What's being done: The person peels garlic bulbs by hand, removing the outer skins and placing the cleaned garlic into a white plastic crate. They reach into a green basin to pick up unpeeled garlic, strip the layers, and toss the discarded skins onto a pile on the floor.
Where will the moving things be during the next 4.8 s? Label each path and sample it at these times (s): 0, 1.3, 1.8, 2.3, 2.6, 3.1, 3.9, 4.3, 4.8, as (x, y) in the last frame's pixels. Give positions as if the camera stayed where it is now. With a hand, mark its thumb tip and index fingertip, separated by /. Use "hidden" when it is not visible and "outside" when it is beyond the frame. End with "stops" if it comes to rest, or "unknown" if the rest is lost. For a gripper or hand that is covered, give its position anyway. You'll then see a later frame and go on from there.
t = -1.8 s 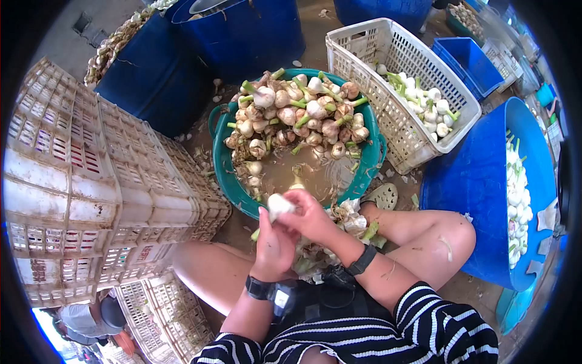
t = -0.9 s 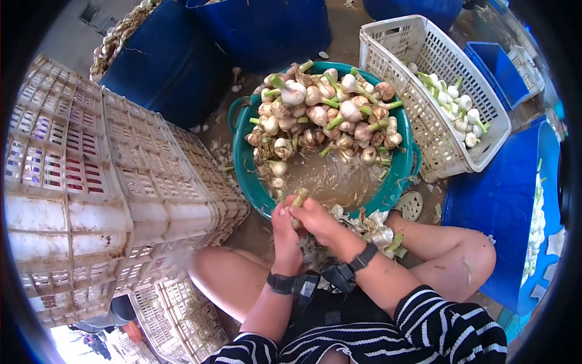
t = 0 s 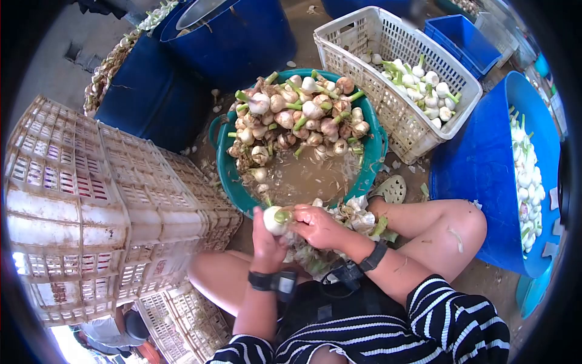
garlic bulb with green stem: (276, 219) (260, 214) (396, 92) hidden hidden hidden hidden hidden hidden
garlic bulb with green stem: (263, 189) (263, 189) (263, 189) (254, 213) (268, 216) (291, 215) (270, 216) (274, 227) (263, 211)
left hand: (252, 207)/(277, 208) (236, 208)/(247, 195) (215, 209)/(231, 200) (237, 200)/(250, 199) (251, 207)/(259, 197) (283, 226)/(290, 209) (256, 213)/(255, 208) (261, 216)/(263, 210) (256, 216)/(251, 217)
right hand: (289, 223)/(288, 220) (277, 250)/(272, 232) (310, 129)/(282, 137) (256, 211)/(263, 217) (271, 206)/(269, 217) (293, 207)/(290, 214) (280, 227)/(280, 223) (279, 221)/(282, 220) (289, 219)/(296, 218)

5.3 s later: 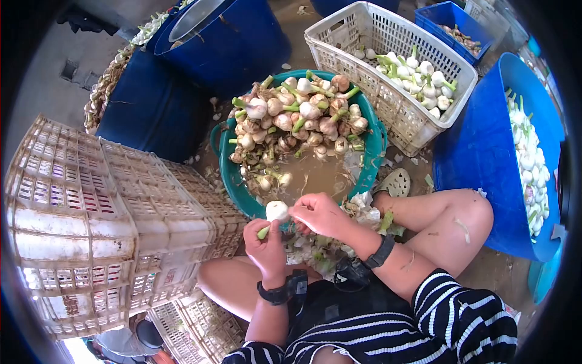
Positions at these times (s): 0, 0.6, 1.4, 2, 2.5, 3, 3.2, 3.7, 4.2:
garlic bulb with green stem: (276, 212) (294, 212) hidden hidden hidden hidden hidden hidden hidden
garlic bulb with green stem: (285, 179) (285, 179) (264, 212) (284, 214) (301, 217) (292, 226) (265, 220) (292, 207) (306, 199)
left hand: (274, 220)/(267, 222) (248, 217)/(267, 215) (260, 211)/(257, 207) (283, 211)/(271, 197) (270, 206)/(291, 199) (273, 211)/(293, 212) (257, 212)/(265, 199) (276, 206)/(281, 196) (289, 199)/(292, 195)
right hand: (292, 212)/(297, 218) (299, 187)/(286, 195) (266, 211)/(267, 211) (293, 202)/(298, 210) (307, 206)/(309, 209) (322, 194)/(313, 198) (321, 229)/(324, 232) (295, 220)/(306, 221) (314, 204)/(319, 203)

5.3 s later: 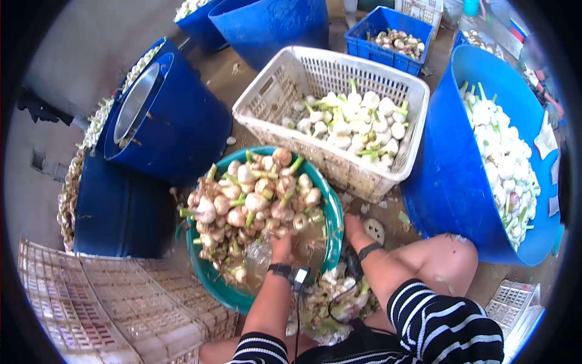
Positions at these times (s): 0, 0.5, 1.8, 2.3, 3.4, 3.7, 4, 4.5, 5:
garlic bulb with green stem: hidden (285, 258) (290, 312) (279, 311) (287, 307) (308, 321) (312, 303) (278, 279) hidden
garlic bulb with green stem: hidden hidden (310, 312) (310, 312) (310, 312) (310, 312) (310, 312) (303, 292) (265, 303)
left hand: (292, 229)/(280, 228) (275, 245)/(283, 249) (269, 298)/(300, 302) (258, 309)/(273, 300) (277, 311)/(276, 300) (257, 309)/(278, 313) (264, 319)/(270, 296) (249, 292)/(266, 270) (254, 285)/(268, 276)
right hand: (346, 220)/(342, 217) (465, 188)/(465, 163) (302, 296)/(296, 304) (327, 270)/(320, 277) (305, 306)/(309, 303) (321, 301)/(315, 287) (309, 295)/(307, 283) (310, 279)/(311, 262) (267, 277)/(264, 275)

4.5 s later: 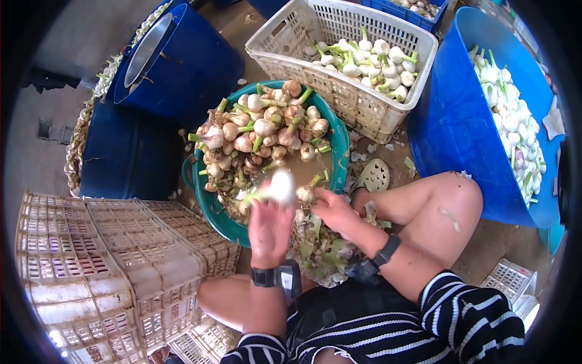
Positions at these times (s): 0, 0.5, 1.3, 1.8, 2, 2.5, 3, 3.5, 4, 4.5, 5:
garlic bulb with green stem: (306, 194) (265, 211) (277, 226) (285, 232) (285, 248) (271, 217) (395, 3) hidden hidden hidden hidden
garlic bulb with green stem: (307, 152) (307, 152) (307, 152) (307, 152) (307, 152) (307, 152) (306, 154) (272, 200) (269, 210) (278, 210) (288, 220)
left hand: (250, 198)/(270, 178) (257, 206)/(271, 200) (253, 211)/(291, 215) (270, 217)/(284, 213) (272, 225)/(293, 210) (249, 215)/(274, 206) (228, 165)/(270, 122) (273, 195)/(264, 187) (276, 204)/(259, 198) (273, 205)/(282, 203) (258, 214)/(280, 204)
right hand: (313, 201)/(316, 185) (270, 199)/(268, 198) (294, 205)/(295, 206) (299, 199)/(290, 206) (318, 181)/(308, 186) (365, 180)/(355, 177) (310, 139)/(305, 144) (280, 195)/(275, 195) (285, 201)/(281, 210) (298, 201)/(298, 209) (296, 203)/(293, 211)

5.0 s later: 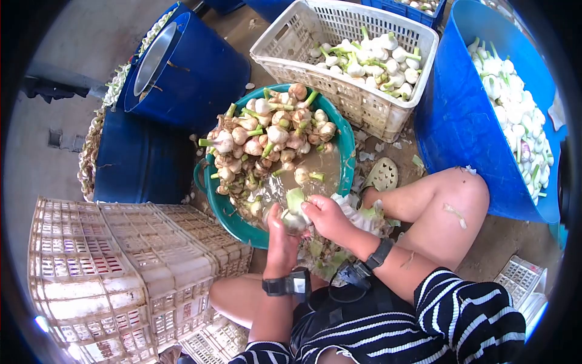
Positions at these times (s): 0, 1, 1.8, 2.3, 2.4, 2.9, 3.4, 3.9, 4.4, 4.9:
garlic bulb with green stem: (295, 219) (291, 226) (284, 223) (296, 232) (298, 235) (304, 236) (277, 223) (359, 52) hidden hidden
garlic bulb with green stem: (302, 176) (302, 176) (302, 176) (302, 176) (302, 176) (302, 176) (302, 176) (302, 176) (234, 216) (264, 232)
left hand: (266, 214)/(288, 204) (276, 221)/(280, 216) (278, 232)/(271, 226) (293, 245)/(293, 239) (294, 246)/(293, 240) (293, 252)/(296, 242) (264, 223)/(265, 219) (283, 248)/(281, 235) (263, 216)/(260, 206) (275, 225)/(266, 214)
right hand: (303, 203)/(300, 210) (307, 228)/(313, 224) (333, 241)/(333, 239) (321, 229)/(324, 225) (323, 227)/(326, 222) (322, 219)/(327, 216) (344, 232)/(348, 225) (313, 141)/(313, 136) (277, 214)/(276, 212) (295, 216)/(288, 212)

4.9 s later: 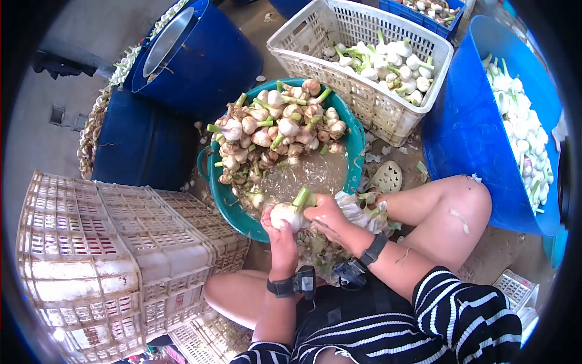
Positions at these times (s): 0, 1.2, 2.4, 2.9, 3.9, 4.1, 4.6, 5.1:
garlic bulb with green stem: (286, 217) (294, 228) (306, 227) (322, 237) (405, 32) hidden hidden hidden
garlic bulb with green stem: hidden (335, 150) (335, 150) (335, 150) (335, 150) (322, 164) (280, 213) (292, 214)
left hand: (283, 216)/(273, 205) (277, 217)/(297, 214) (306, 232)/(307, 218) (325, 248)/(304, 205) (268, 221)/(268, 216) (279, 215)/(279, 210) (285, 212)/(271, 201) (293, 212)/(285, 201)
right hand: (303, 209)/(295, 205) (303, 222)/(299, 213) (328, 231)/(326, 225) (353, 160)/(343, 165) (339, 123)/(333, 127) (320, 140)/(321, 140) (287, 206)/(285, 204) (310, 212)/(304, 209)

